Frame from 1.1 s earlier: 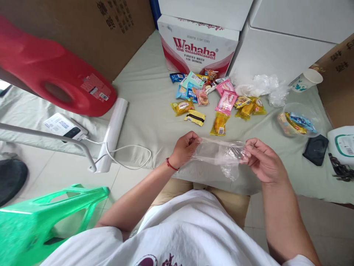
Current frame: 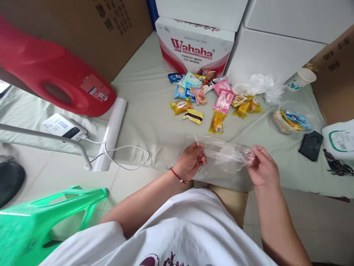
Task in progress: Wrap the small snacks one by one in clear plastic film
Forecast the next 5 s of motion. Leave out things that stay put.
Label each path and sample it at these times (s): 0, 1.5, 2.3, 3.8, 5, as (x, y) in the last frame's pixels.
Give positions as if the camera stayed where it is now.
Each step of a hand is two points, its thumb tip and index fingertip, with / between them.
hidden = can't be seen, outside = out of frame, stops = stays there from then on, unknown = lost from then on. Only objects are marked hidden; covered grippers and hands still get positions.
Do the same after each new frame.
clear plastic film sheet: (226, 154) (235, 159) (217, 158) (227, 158) (220, 162)
bright pink snack packets: (223, 100) (223, 100) (223, 100) (217, 94) (222, 152)
left hand: (209, 143)/(202, 149) (233, 170)/(227, 176) (185, 148)/(181, 152) (214, 150)/(218, 141) (209, 144)/(217, 139)
right hand: (251, 148)/(254, 150) (256, 153)/(250, 152) (244, 158)/(243, 162) (219, 91)/(225, 89) (225, 165)/(217, 148)

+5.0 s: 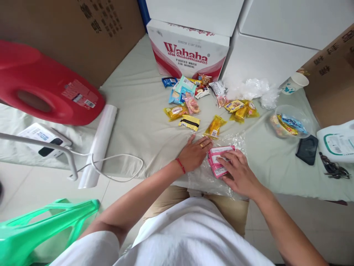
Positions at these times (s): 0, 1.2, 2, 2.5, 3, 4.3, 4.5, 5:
clear plastic film sheet: (218, 168) (218, 168) (217, 161) (214, 151) (222, 150) (213, 160) (219, 159) (216, 161)
left hand: (207, 152)/(214, 145) (205, 150)/(213, 143) (191, 187)/(196, 187) (184, 151)/(186, 149) (218, 164)/(223, 159) (179, 134)/(184, 135) (206, 155)/(199, 144) (194, 163)/(193, 164)
right hand: (224, 174)/(216, 157) (223, 169)/(218, 149) (247, 185)/(241, 185) (238, 152)/(239, 156) (233, 137)/(232, 131) (231, 168)/(234, 174) (231, 168)/(233, 174) (235, 165)/(225, 161)

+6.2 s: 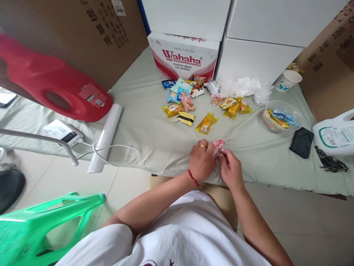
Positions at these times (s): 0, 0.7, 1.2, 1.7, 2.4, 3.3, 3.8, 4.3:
clear plastic film sheet: (218, 149) (259, 123) (282, 108) (287, 107) stops
bright pink snack packets: (218, 147) (259, 122) (283, 108) (287, 107) stops
clear plastic film sheet: hidden hidden hidden (230, 89) (196, 148) (207, 146) (206, 152) (198, 162)
left hand: (213, 153)/(212, 151) (176, 157)/(178, 154) (173, 161)/(179, 159) (173, 162)/(179, 160) (197, 144)/(193, 149) (215, 170)/(210, 157) (176, 140)/(173, 144) (178, 137)/(175, 142)

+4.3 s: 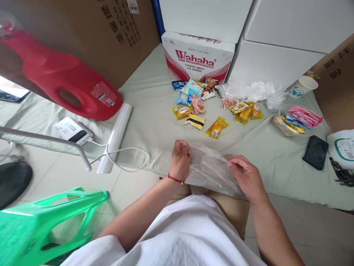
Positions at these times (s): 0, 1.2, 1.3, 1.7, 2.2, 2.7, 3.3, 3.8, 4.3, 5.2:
clear plastic film sheet: (210, 168) (221, 158) (225, 158) (224, 152) (232, 154) (227, 157) (219, 154) (220, 161) (227, 162) (214, 162)
left hand: (190, 142)/(187, 147) (189, 150)/(183, 152) (196, 144)/(189, 148) (188, 151)/(189, 153) (196, 150)/(190, 149) (186, 150)/(189, 153) (187, 149)/(189, 151) (189, 142)/(190, 144) (207, 158)/(216, 159) (199, 149)/(201, 138)
right hand: (227, 163)/(226, 166) (250, 157)/(251, 161) (251, 164)/(250, 168) (242, 165)/(242, 150) (215, 179)/(210, 178) (211, 177)/(209, 182) (220, 168)/(216, 169) (199, 189)/(196, 192) (196, 181)/(187, 174) (198, 108)/(200, 106)

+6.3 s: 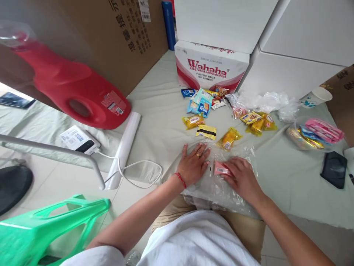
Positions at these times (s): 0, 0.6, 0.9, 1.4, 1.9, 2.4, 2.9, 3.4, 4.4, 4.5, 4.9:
clear plastic film sheet: (221, 181) (221, 181) (221, 181) (221, 181) (221, 181) (221, 181) (221, 181) (221, 181) (221, 181) (225, 173) (225, 171)
yellow snack packet with black stripe: (206, 132) (213, 124) (234, 166) (228, 171) (223, 169) (218, 115) stops
small salmon-pink snack packet: (239, 112) (239, 112) (239, 112) (239, 112) (239, 112) (240, 111) (245, 108) (227, 175) (227, 168) stops
left hand: (209, 162)/(211, 150) (208, 161)/(211, 149) (208, 162)/(211, 150) (201, 170)/(206, 158) (201, 179)/(207, 173) (201, 170)/(204, 158) (201, 170)/(205, 158) (201, 170)/(205, 158) (195, 190)/(200, 179) (197, 207)/(204, 197) (191, 179)/(196, 179)
right hand: (224, 175)/(224, 164) (214, 129)/(216, 118) (233, 172)/(229, 152) (243, 184)/(241, 172) (227, 181)/(224, 163) (237, 107)/(241, 105) (247, 106)/(249, 108) (239, 173)/(244, 160) (243, 201)/(242, 188) (243, 213)/(242, 198) (258, 198)/(247, 193)

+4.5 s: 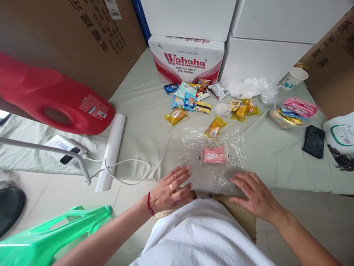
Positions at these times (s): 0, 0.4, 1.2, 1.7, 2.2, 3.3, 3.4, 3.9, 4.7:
clear plastic film sheet: (213, 160) (213, 158) (218, 151) (212, 154) (210, 154) (221, 158) (221, 155) (221, 160) (287, 111)
small salmon-pink snack packet: (214, 157) (214, 157) (219, 156) (214, 154) (210, 154) (221, 159) (221, 155) (221, 159) (287, 111)
small salmon-pink snack packet: (214, 154) (214, 154) (219, 154) (214, 152) (210, 153) (222, 158) (222, 154) (222, 158) (287, 111)
left hand: (189, 195)/(193, 185) (180, 170)/(186, 169) (209, 159)/(215, 156) (208, 157)/(210, 158) (188, 140)/(184, 143) (217, 157)/(210, 154) (218, 157)/(214, 153) (220, 175)/(223, 165) (187, 167)/(191, 167)
right hand: (233, 193)/(230, 180) (245, 178)/(235, 175) (212, 134)/(214, 125) (216, 156)/(210, 155) (215, 166)/(203, 160) (234, 160)/(235, 162) (228, 160)/(227, 162) (227, 158)/(223, 148) (297, 107)/(296, 107)

